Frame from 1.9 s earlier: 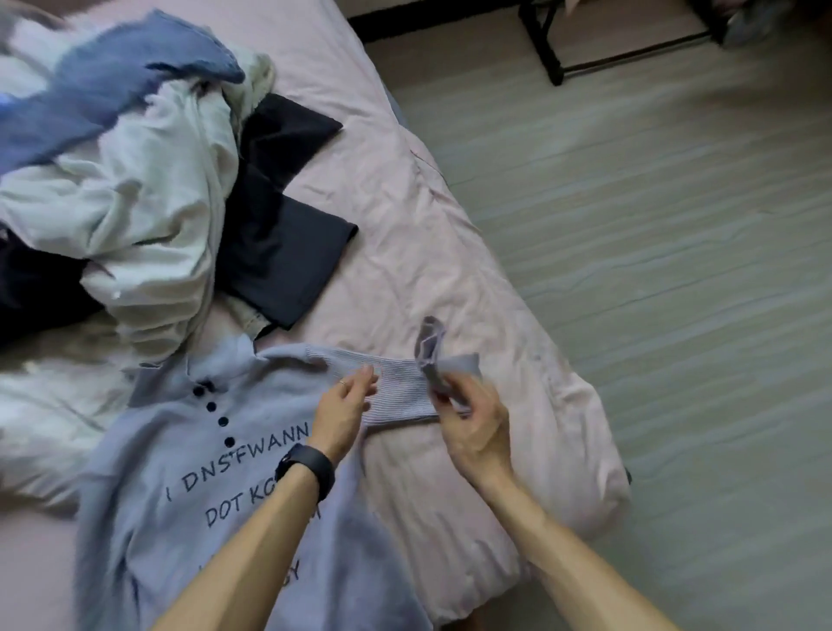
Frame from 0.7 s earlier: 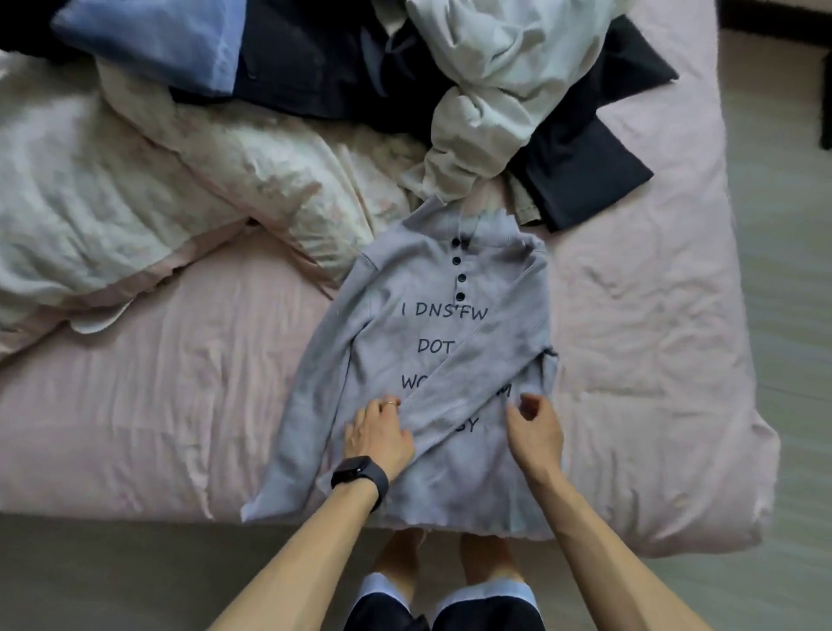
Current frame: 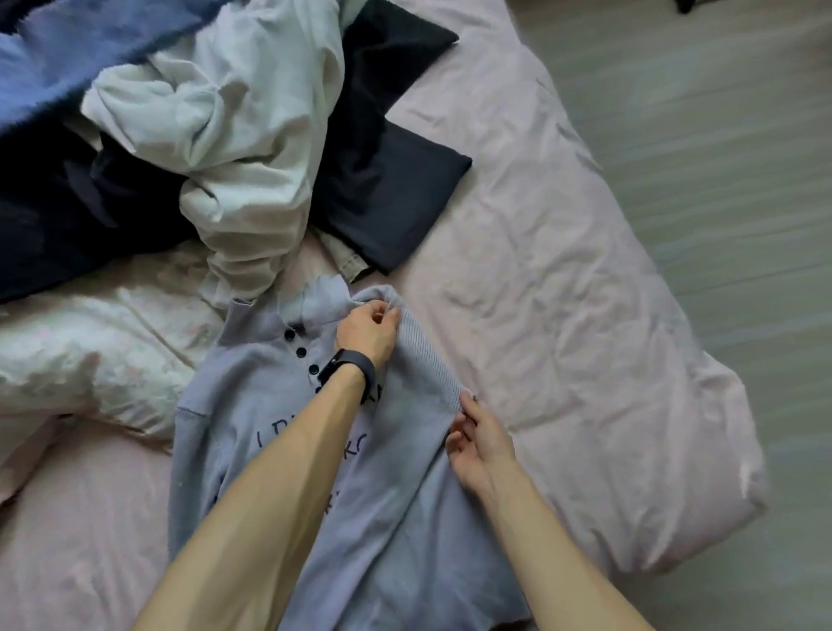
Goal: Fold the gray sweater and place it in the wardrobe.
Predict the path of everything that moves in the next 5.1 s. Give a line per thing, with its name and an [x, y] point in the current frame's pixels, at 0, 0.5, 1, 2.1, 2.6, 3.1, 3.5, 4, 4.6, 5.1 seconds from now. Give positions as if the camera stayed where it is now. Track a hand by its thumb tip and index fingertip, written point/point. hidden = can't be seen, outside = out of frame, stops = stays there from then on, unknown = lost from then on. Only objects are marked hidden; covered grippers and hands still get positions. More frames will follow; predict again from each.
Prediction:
gray sweater with black lettering: [345, 462] [337, 474] [351, 480] [212, 580] [233, 544] [145, 629] [302, 523] [352, 494] [348, 495] [300, 493]
left hand: [398, 308]/[397, 323] [399, 424]/[376, 382] [332, 576]/[330, 527] outside outside outside outside/[273, 584] outside/[305, 575] [268, 515]/[239, 483] [200, 500]/[201, 494]
right hand: [455, 396]/[460, 398] [432, 421]/[444, 381] [377, 469]/[385, 407] [161, 611]/[175, 568] [139, 625]/[150, 562] outside [407, 582]/[395, 603] [475, 592]/[482, 543] [341, 495]/[355, 462] [207, 359]/[210, 374]

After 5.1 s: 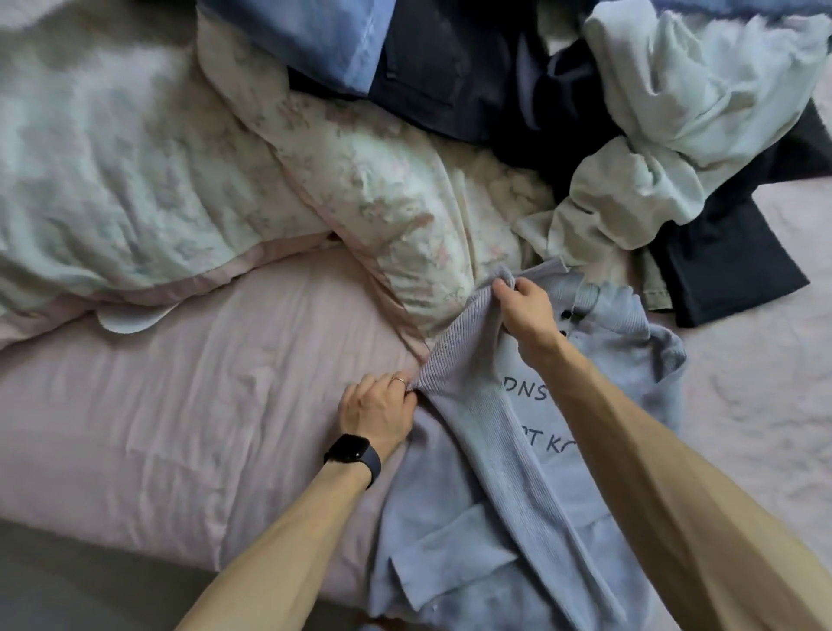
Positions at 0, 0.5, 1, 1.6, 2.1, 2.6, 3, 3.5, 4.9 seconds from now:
gray sweater with black lettering: [526, 455] [525, 446] [532, 452] [529, 456] [532, 452] [544, 456] [510, 479] [467, 468] [490, 406]
left hand: [405, 394]/[403, 388] [451, 364]/[429, 336] [486, 350]/[488, 301] [495, 418]/[508, 378] [634, 605]/[589, 521] [617, 591]/[588, 522] [493, 584]/[501, 554] [379, 561]/[374, 538] [470, 284]/[460, 285]
right hand: [497, 285]/[498, 300] [491, 276]/[489, 275] [531, 413]/[530, 424] [542, 527]/[558, 486] [659, 480]/[691, 457] [655, 429]/[657, 414] [587, 408]/[582, 374] [426, 375]/[447, 355] [570, 270]/[577, 277]

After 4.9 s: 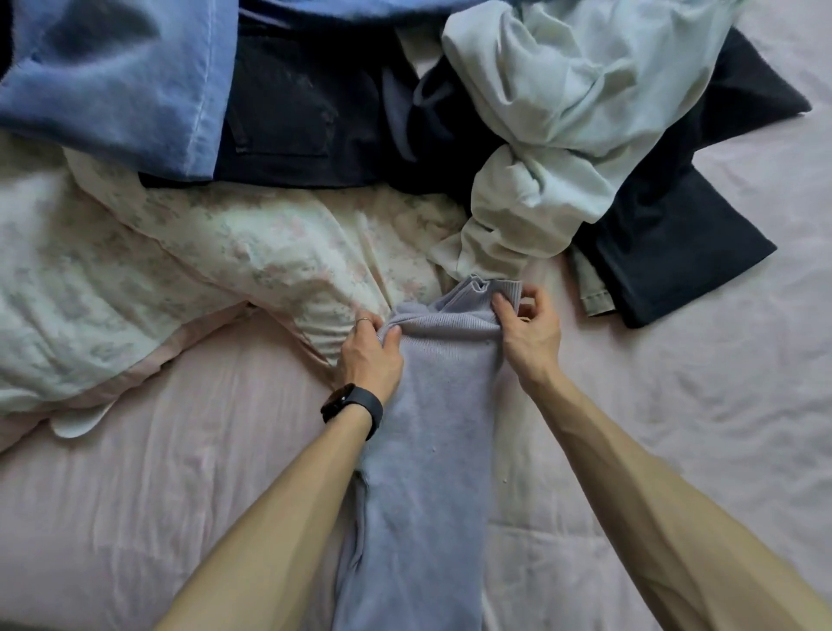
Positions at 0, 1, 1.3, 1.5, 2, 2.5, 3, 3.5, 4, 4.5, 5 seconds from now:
gray sweater with black lettering: [429, 455] [433, 450] [427, 475] [423, 484] [418, 505] [414, 570] [407, 627] [431, 604] [434, 516] [449, 510] [459, 508]
left hand: [394, 327]/[382, 330] [445, 279]/[433, 271] [413, 489]/[421, 438] [366, 560]/[364, 503] outside outside outside [344, 562]/[329, 562] [404, 445]/[378, 466] [444, 465]/[438, 446] [461, 442]/[462, 440]
right hand: [495, 293]/[504, 299] [477, 364]/[505, 337] [436, 493]/[452, 440] [426, 581]/[447, 522] outside outside outside [550, 579]/[545, 620] [526, 487]/[521, 505] [555, 499]/[543, 514] [559, 504]/[548, 521]

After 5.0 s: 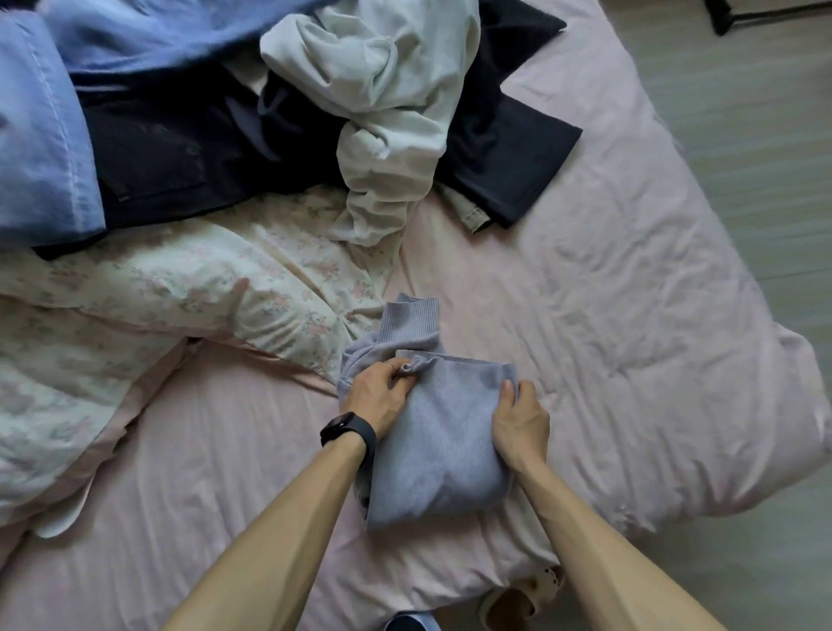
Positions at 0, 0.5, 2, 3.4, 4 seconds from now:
gray sweater with black lettering: [435, 423] [431, 423] [406, 402] [402, 397] [263, 387]
left hand: [414, 369]/[416, 369] [390, 364]/[382, 377] [387, 367]/[374, 330] [398, 391]/[367, 353] [249, 377]/[165, 337]
right hand: [510, 383]/[509, 402] [495, 363]/[499, 377] [417, 351]/[430, 317] [407, 388]/[420, 351] [269, 364]/[269, 302]

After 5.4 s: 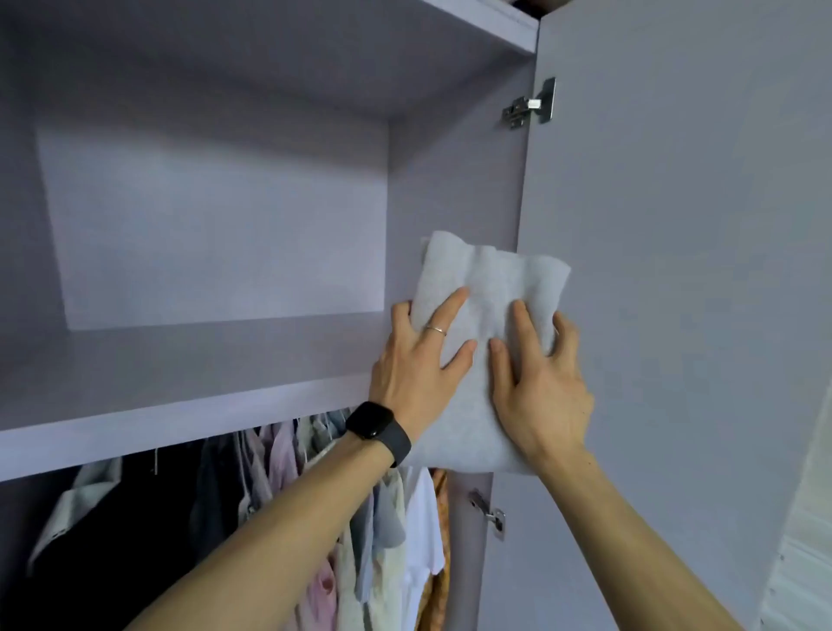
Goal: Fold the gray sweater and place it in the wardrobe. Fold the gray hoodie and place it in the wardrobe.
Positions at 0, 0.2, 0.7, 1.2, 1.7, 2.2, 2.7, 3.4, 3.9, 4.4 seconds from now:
gray sweater with black lettering: [481, 351] [420, 311] [372, 318] [360, 331] [348, 319] [351, 307] [354, 298] [347, 302] [347, 302] hidden
left hand: [472, 339]/[454, 284] [416, 298]/[404, 258] [365, 297]/[348, 281] [339, 317]/[331, 313] [326, 321]/[315, 315] [355, 325]/[359, 311] [350, 317]/[356, 303] [378, 351]/[378, 349] [534, 583]/[549, 566] unknown
right hand: [497, 345]/[515, 309] [436, 302]/[450, 277] [374, 295]/[380, 288] [364, 303]/[367, 301] [361, 340]/[354, 324] [393, 319]/[381, 309] [389, 310]/[380, 300] [408, 343]/[406, 347] [585, 618]/[587, 581] unknown

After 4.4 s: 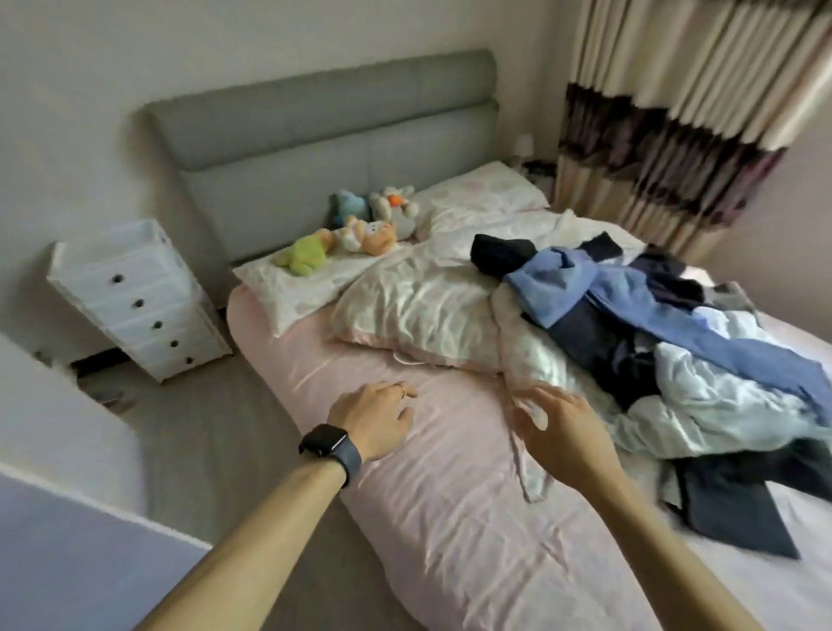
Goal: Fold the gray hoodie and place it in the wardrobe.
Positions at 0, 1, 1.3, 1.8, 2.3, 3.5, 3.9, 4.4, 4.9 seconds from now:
light gray hoodie: [709, 384] [709, 384] [723, 400] [762, 348] [778, 363] [566, 554] [610, 563] [607, 541] outside
left hand: [411, 403]/[419, 390] [585, 381]/[593, 375] [556, 406]/[572, 399] [641, 373]/[651, 364] [829, 296]/outside [632, 457]/[593, 440] [623, 373]/[635, 379] [689, 396]/[724, 368] [695, 507]/[695, 506]
right hand: [515, 411]/[509, 394] [669, 412]/[708, 418] [665, 438]/[665, 446] [812, 362]/[797, 364] outside [616, 601]/[688, 592] outside/[821, 575] [806, 506]/[780, 519] outside

